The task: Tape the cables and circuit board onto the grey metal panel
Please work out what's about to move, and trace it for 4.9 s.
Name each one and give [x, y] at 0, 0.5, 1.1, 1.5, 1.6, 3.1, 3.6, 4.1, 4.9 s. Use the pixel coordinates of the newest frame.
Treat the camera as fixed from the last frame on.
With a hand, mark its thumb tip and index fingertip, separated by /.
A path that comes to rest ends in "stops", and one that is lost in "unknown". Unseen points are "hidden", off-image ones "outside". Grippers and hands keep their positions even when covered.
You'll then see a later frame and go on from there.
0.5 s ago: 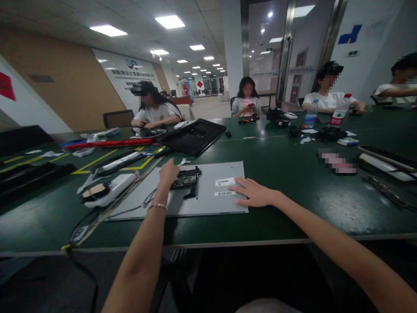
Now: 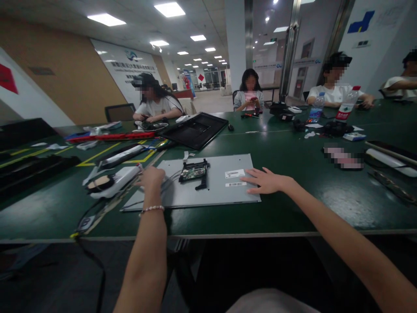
grey metal panel: [197, 181] [206, 181] [220, 181] [231, 181] [236, 182] [255, 183] stops
circuit board in black bracket with cables: [194, 173] [194, 173] [194, 173] [194, 173] [194, 173] [252, 171] [255, 174] stops
right hand: [248, 192]/[241, 178] [260, 170]/[256, 165] [267, 162]/[267, 155] [274, 166]/[272, 160] [279, 167]/[276, 162] [259, 179]/[252, 154] [263, 182]/[255, 156] [262, 173]/[257, 155] [262, 164]/[257, 156]

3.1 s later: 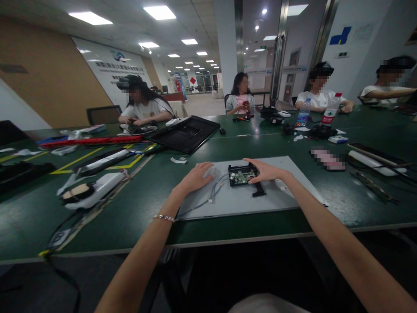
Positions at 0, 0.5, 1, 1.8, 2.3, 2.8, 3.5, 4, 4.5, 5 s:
short white tape strip: [183, 158] [183, 158] [184, 158] [185, 158] [201, 160] [222, 163] [236, 165] [240, 165] [243, 169] [243, 168]
left hand: [213, 175]/[213, 166] [216, 183]/[216, 170] [195, 167]/[194, 160] [186, 159]/[185, 159] [182, 160]/[184, 160] [226, 161]/[222, 162] [237, 164]/[238, 164] [235, 166]/[237, 165] [234, 173]/[238, 172] [234, 173]/[238, 172]
right hand: [251, 184]/[244, 159] [255, 187]/[247, 161] [254, 177]/[249, 160] [253, 169]/[249, 161] [253, 168]/[249, 164] [248, 168]/[243, 162] [241, 170]/[236, 167] [248, 165]/[244, 165] [251, 168]/[246, 169] [251, 169]/[246, 169]

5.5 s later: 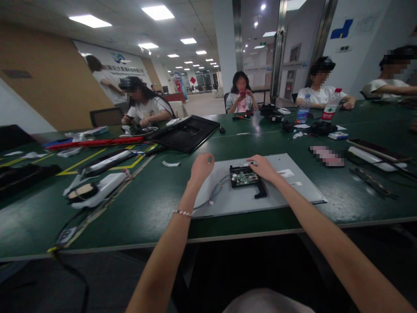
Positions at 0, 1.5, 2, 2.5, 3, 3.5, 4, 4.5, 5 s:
white tape strip: [171, 164] hidden [228, 174] [216, 171] [219, 185] [220, 188] [222, 189] [219, 186] [219, 186]
left hand: [212, 160]/[215, 159] [216, 166]/[223, 155] [227, 172]/[232, 159] [214, 169]/[220, 166] [219, 180]/[219, 184] [220, 188]/[220, 185] [223, 193]/[221, 182] [215, 167]/[214, 169] [208, 170]/[209, 164]
right hand: [251, 164]/[246, 162] [238, 172]/[232, 162] [233, 174]/[230, 169] [233, 174]/[230, 175] [228, 190]/[226, 191] [225, 198]/[226, 199] [239, 174]/[238, 176] [252, 162]/[251, 165] [272, 170]/[273, 163]

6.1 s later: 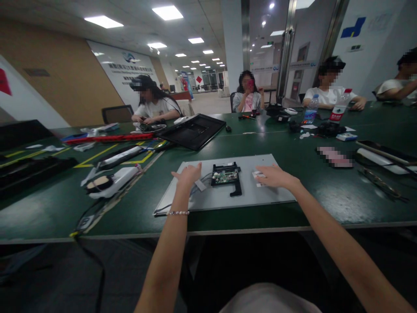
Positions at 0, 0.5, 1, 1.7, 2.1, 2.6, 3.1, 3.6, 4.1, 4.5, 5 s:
grey metal panel: [227, 183] [221, 183] [209, 181] [187, 179] [186, 178] [185, 179] [185, 179] [185, 179] [185, 179] [185, 179] [218, 181]
circuit board in black bracket with cables: [225, 177] [225, 177] [225, 177] [225, 177] [188, 172] [184, 167] [186, 169] stops
white tape strip: [201, 185] [201, 185] [201, 185] [201, 185] [201, 185] [201, 185] [180, 179] [162, 174] [194, 153] [190, 153] [190, 153]
left hand: [200, 162]/[195, 168] [200, 160]/[196, 161] [220, 161]/[216, 159] [225, 165]/[221, 160] [208, 176]/[199, 168] [198, 169]/[187, 163] [182, 172]/[176, 167] [157, 174]/[159, 174] [189, 154]/[191, 155] [175, 160]/[173, 152] [179, 167]/[173, 164]
right hand: [257, 179]/[256, 168] [246, 191]/[248, 174] [228, 189]/[234, 174] [210, 185]/[217, 170] [210, 182]/[216, 172] stops

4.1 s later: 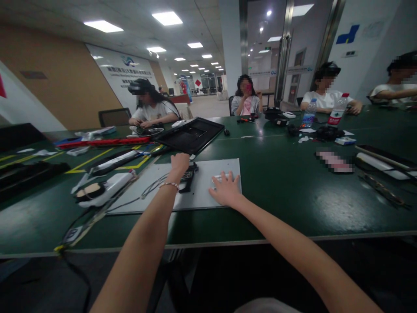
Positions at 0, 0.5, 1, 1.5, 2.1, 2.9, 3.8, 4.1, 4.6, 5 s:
grey metal panel: [181, 185] [182, 186] [216, 186] [230, 188] [243, 189] [247, 190] [254, 190] stops
circuit board in black bracket with cables: [185, 176] [185, 176] [185, 176] [185, 176] [185, 176] [239, 177] [251, 182] stops
left hand: [186, 158]/[189, 159] [171, 165]/[170, 157] [176, 172]/[170, 169] [186, 171]/[185, 169] [194, 171]/[194, 169] [195, 173]/[197, 171] [189, 169]/[192, 167] [192, 163]/[192, 158] [197, 167]/[200, 163] [196, 165]/[195, 162]

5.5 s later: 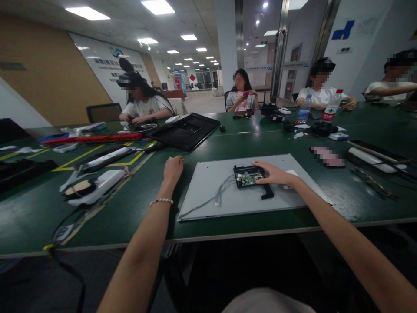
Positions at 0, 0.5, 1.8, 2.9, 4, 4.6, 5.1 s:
white tape strip: [184, 163] [180, 164] [179, 163] [182, 171] stops
left hand: [182, 160]/[184, 157] [186, 163]/[181, 159] [179, 165]/[176, 156] [181, 163]/[182, 164] [178, 165]/[177, 164] [230, 158]/[230, 156] [237, 164]/[240, 162]
right hand: [257, 183]/[251, 163] [258, 183]/[251, 164] [258, 183]/[251, 163] [259, 183]/[252, 162] [259, 182]/[253, 162] [245, 166]/[241, 153] [243, 162]/[241, 161]

